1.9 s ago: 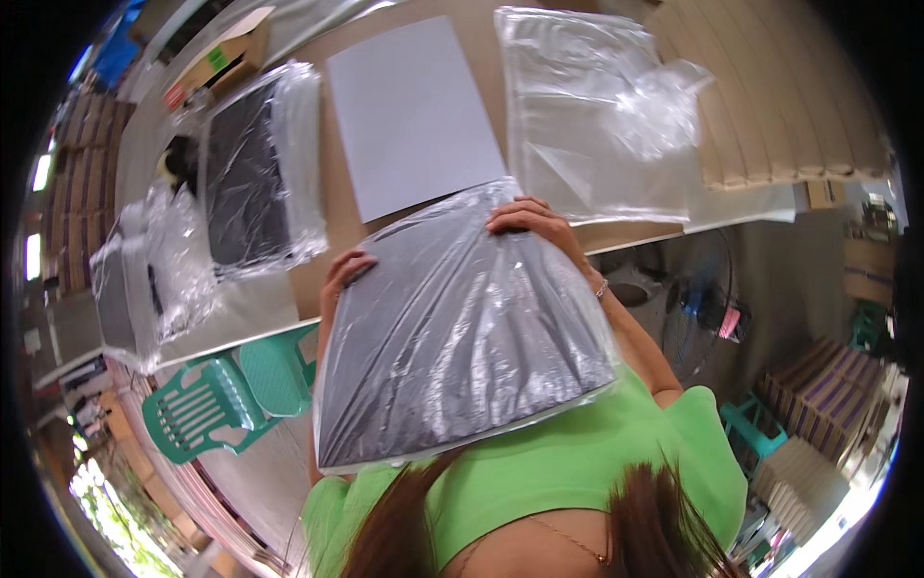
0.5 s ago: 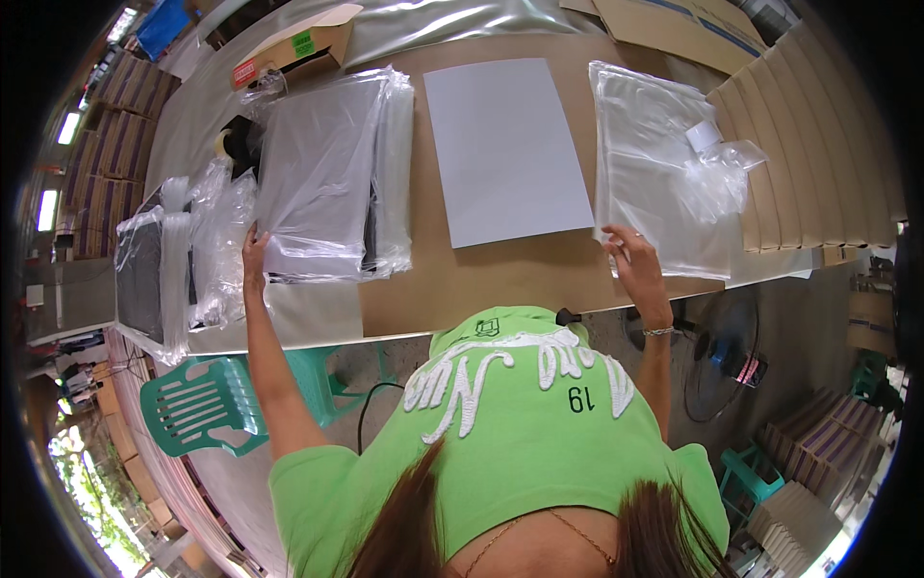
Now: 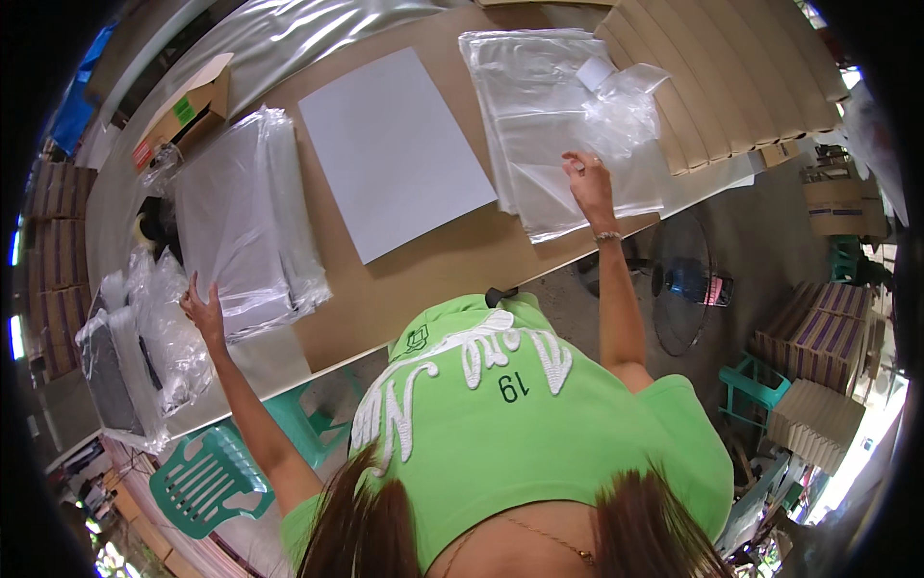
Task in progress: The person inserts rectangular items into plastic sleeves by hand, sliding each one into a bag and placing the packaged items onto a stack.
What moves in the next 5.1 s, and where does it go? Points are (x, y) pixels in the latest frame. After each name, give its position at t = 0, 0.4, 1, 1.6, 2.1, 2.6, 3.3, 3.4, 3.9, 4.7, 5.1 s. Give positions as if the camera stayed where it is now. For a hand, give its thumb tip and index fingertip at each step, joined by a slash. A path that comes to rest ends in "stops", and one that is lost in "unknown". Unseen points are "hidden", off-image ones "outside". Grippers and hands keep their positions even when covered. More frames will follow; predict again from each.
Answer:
clear plastic sleeve: (592, 123) (599, 123) (606, 124) (580, 143) (530, 163) (432, 174) (407, 180) (401, 185) (407, 191) (426, 155) (380, 249)
left hand: (211, 284)/(194, 273) (283, 185)/(267, 167) outside outside unknown
right hand: (562, 166)/(564, 156) (564, 141)/(579, 128) (629, 132)/(633, 134) (590, 105)/(576, 107) (563, 76)/(518, 93) (446, 142)/(456, 71) (461, 131)/(461, 56) (460, 132)/(460, 56) (419, 166)/(419, 101) (527, 100)/(540, 78) (396, 209)/(388, 168)

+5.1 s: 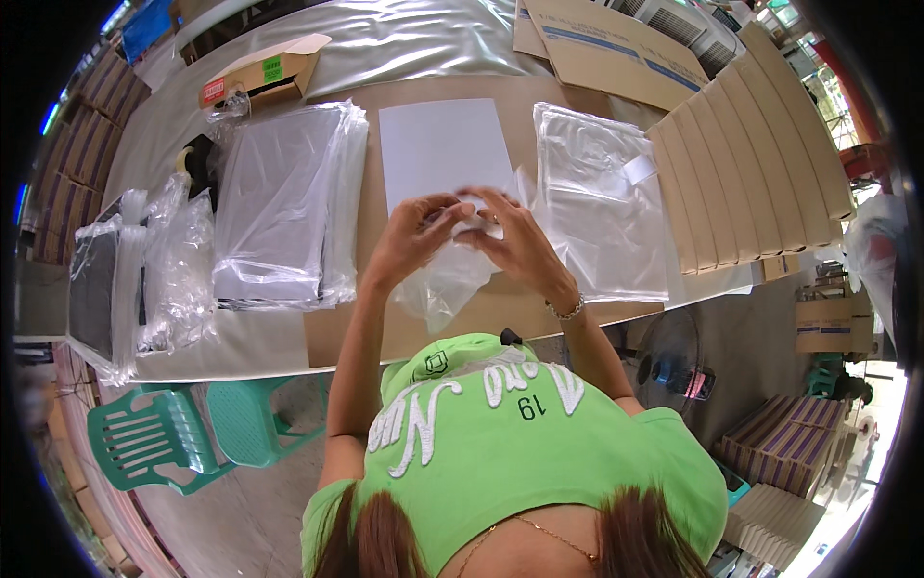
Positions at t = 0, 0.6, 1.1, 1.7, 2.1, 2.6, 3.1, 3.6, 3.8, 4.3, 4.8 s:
clear plastic sleeve: (455, 260) (485, 229) (514, 213) (502, 234) (492, 246) (499, 261) (501, 258) (481, 293) (481, 304) (491, 262) (476, 289)
left hand: (467, 214)/(464, 214) (406, 212)/(413, 213) (442, 245)/(435, 232) (438, 230)/(439, 237) (427, 232)/(432, 241) (424, 244)/(447, 246) (443, 239)/(451, 245) (480, 264)/(474, 259) (480, 276)/(475, 263) (374, 230)/(356, 217) (387, 229)/(422, 214)
right hand: (468, 233)/(472, 196) (524, 182)/(519, 204) (560, 184)/(549, 194) (569, 176)/(555, 190) (567, 179)/(554, 194) (569, 183)/(555, 198) (564, 195)/(558, 199) (486, 268)/(459, 253) (478, 277)/(463, 262) (542, 200)/(538, 202) (575, 256)/(543, 245)

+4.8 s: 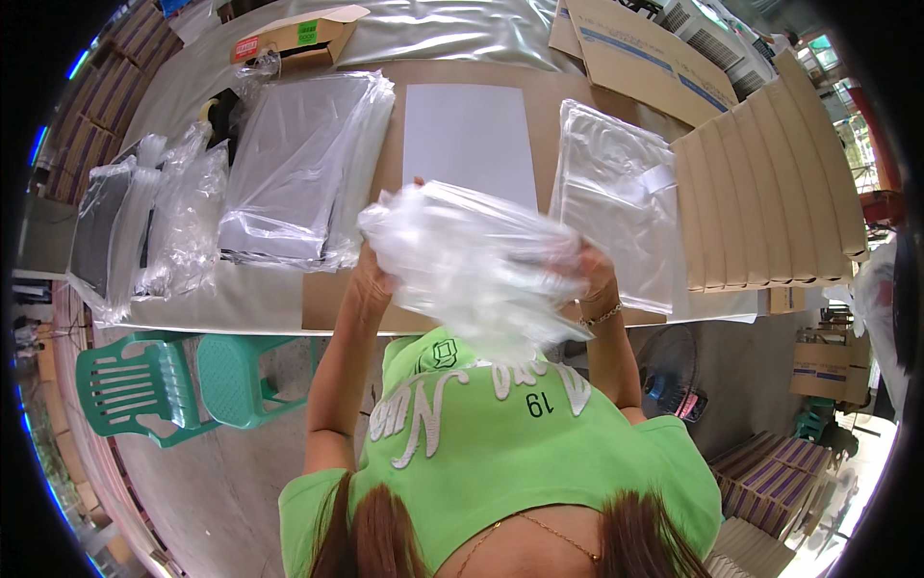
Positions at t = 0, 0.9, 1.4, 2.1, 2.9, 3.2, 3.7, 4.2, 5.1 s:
clear plastic sleeve: (476, 267) (530, 248) (468, 240) (475, 269) (490, 226) (483, 253) (463, 312) (494, 347) (516, 373)
white board with black back: (468, 159) (468, 159) (468, 159) (468, 159) (475, 173) (478, 215) (461, 286) (486, 314) (503, 347)
left hand: (394, 197)/(431, 186) (386, 248)/(430, 269) (360, 255)/(370, 241) (405, 288)/(405, 233) (360, 213)/(374, 192) (321, 222)/(317, 192) (249, 316)/(245, 204) (288, 362)/(334, 278) (364, 365)/(366, 324)
right hand: (580, 247)/(549, 232) (662, 203)/(630, 180) (596, 246)/(564, 239) (538, 260)/(541, 227) (630, 227)/(622, 193) (697, 247)/(700, 218) (680, 308)/(685, 289) (666, 326)/(665, 297) (593, 326)/(544, 278)

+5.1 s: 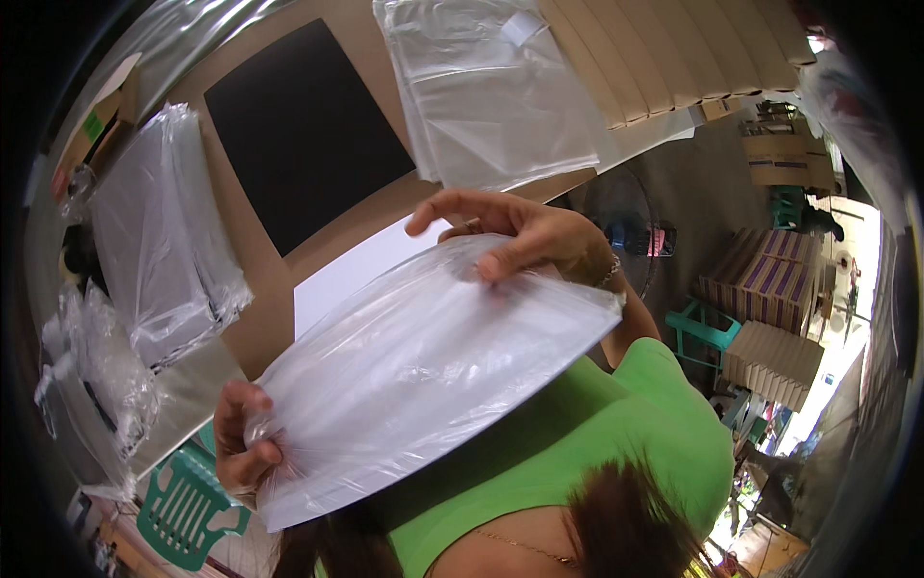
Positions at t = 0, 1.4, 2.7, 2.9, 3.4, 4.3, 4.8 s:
clear plastic sleeve: (426, 376) (424, 375) (426, 336) (425, 336) (424, 315) (140, 210) (153, 240)
white board with black back: (404, 340) (413, 348) (417, 327) (420, 326) (421, 309) (147, 212) (154, 251)
left hand: (279, 447)/(265, 390) (277, 323)/(283, 319) (276, 275)/(278, 271) (272, 265)/(275, 261) (287, 268)/(271, 244) (123, 326)/(117, 306) (135, 326)/(122, 320)
right hand: (492, 287)/(412, 236) (474, 228)/(444, 200) (439, 179)/(433, 155) (433, 184)/(422, 166) (432, 183)/(423, 171) (427, 196)/(418, 191) (475, 152)/(470, 145)

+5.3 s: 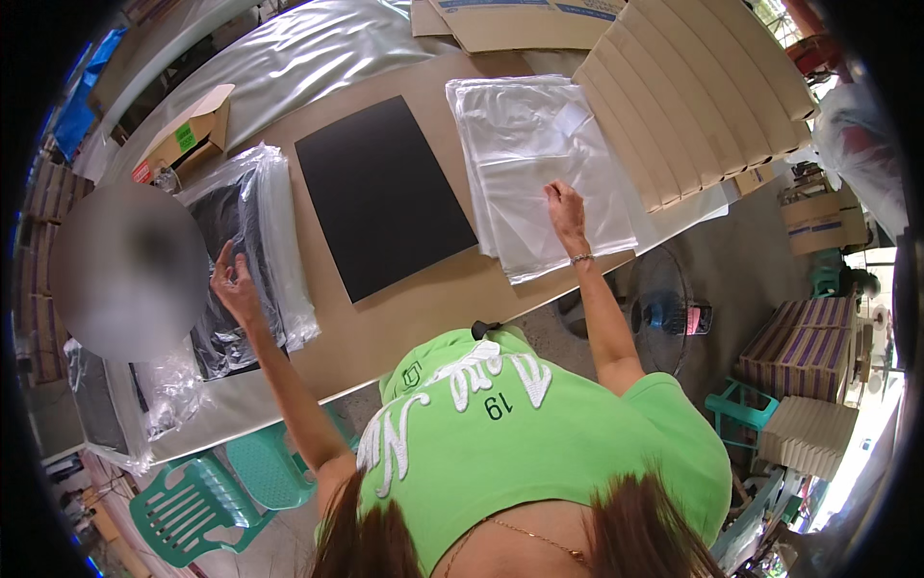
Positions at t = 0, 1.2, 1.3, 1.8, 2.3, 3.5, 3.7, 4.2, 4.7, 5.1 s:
clear plastic sleeve: (546, 176) (547, 176) (549, 173) (563, 186) (476, 201) (412, 277) (420, 259) (412, 216) (424, 263) (405, 216)
left hand: (239, 254)/(231, 241) (398, 259)/(392, 245) (408, 263)/(402, 249) (452, 224)/(445, 206) (428, 181)/(429, 176) (362, 205)/(368, 202) (363, 212)/(371, 210) (284, 195)/(281, 191) (319, 247)/(331, 215) (277, 279)/(304, 227)
right hand: (542, 191)/(549, 189) (519, 207)/(526, 219) (524, 201)/(531, 215) (517, 165)/(512, 172) (454, 145)/(426, 118) (391, 211)/(348, 189) (387, 213)/(365, 202) (414, 145)/(407, 137) (479, 170)/(451, 176) (501, 172)/(459, 201)

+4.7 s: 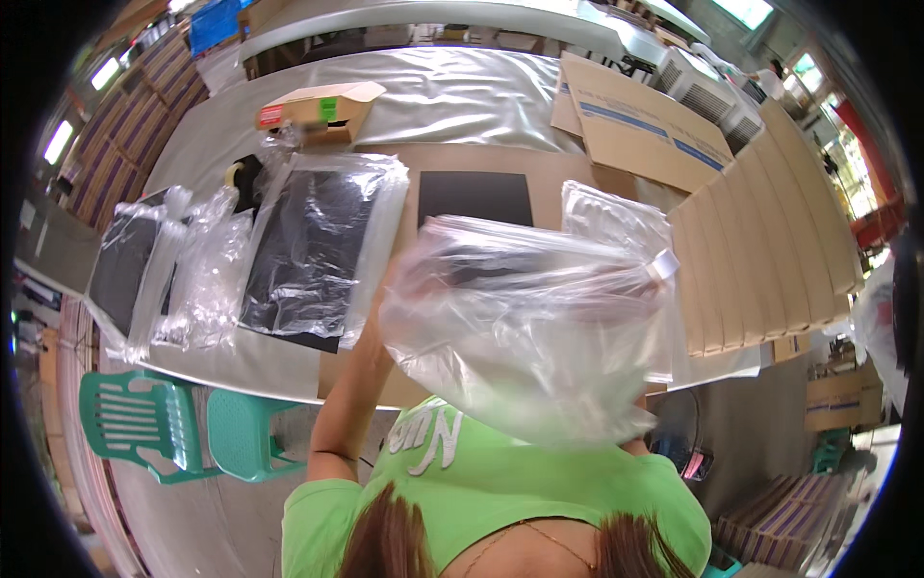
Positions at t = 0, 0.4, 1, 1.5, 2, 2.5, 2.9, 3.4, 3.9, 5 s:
clear plastic sleeve: (523, 325) (534, 283) (552, 285) (477, 263) (476, 327) (481, 351) (478, 343) (486, 294) (506, 377) (496, 380)
black board: (475, 210) (475, 210) (475, 210) (475, 210) (475, 210) (475, 210) (473, 256) (472, 246) (486, 332) (467, 371)
left hand: (433, 273)/(450, 253) (396, 281)/(437, 251) (430, 261)/(472, 279) (302, 267)/(336, 246) (392, 324)/(400, 316) (407, 365)/(414, 319) (402, 362)/(405, 315) (380, 297)/(385, 279) (359, 380)/(351, 362) (370, 365)/(367, 314)
right hand: (584, 271)/(559, 267) (598, 279)/(556, 290) (707, 275)/(683, 249) (623, 277)/(581, 268) (555, 328)/(556, 321) (545, 344)/(542, 309) (553, 335)/(547, 310) (612, 295)/(600, 265) (695, 338)/(694, 315) (654, 342)/(652, 328)

